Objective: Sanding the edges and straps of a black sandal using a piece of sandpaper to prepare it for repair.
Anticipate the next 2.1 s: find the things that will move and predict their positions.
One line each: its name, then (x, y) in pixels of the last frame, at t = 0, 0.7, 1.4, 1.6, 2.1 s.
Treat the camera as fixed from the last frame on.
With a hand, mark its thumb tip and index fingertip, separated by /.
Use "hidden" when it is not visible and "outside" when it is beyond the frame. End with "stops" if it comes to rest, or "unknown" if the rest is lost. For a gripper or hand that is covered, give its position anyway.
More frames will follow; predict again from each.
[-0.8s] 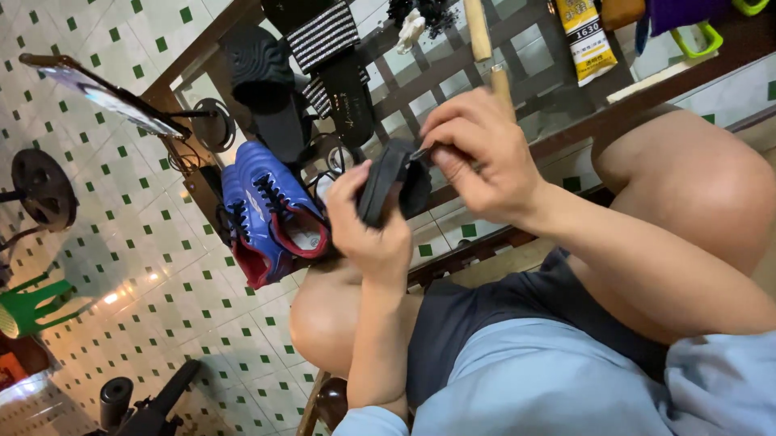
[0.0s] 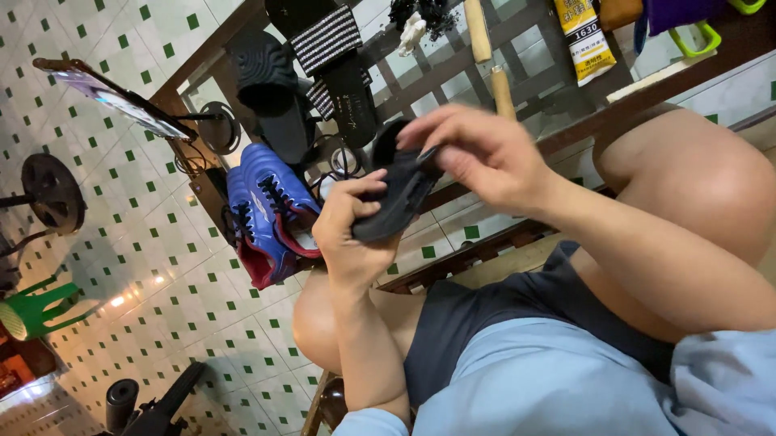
black slide sandal: (398, 184) (426, 141) (418, 143) stops
piece of sandpaper: (429, 154) (470, 128) (462, 135) (462, 134) (450, 186)
left hand: (411, 205)/(380, 216) (436, 196)/(413, 191) (429, 197)/(408, 193) (432, 197)/(408, 195) (427, 197)/(398, 190)
right hand: (434, 156)/(427, 161) (429, 156)/(434, 164) (418, 158)/(425, 166) (421, 161)/(422, 164) (421, 200)/(420, 206)

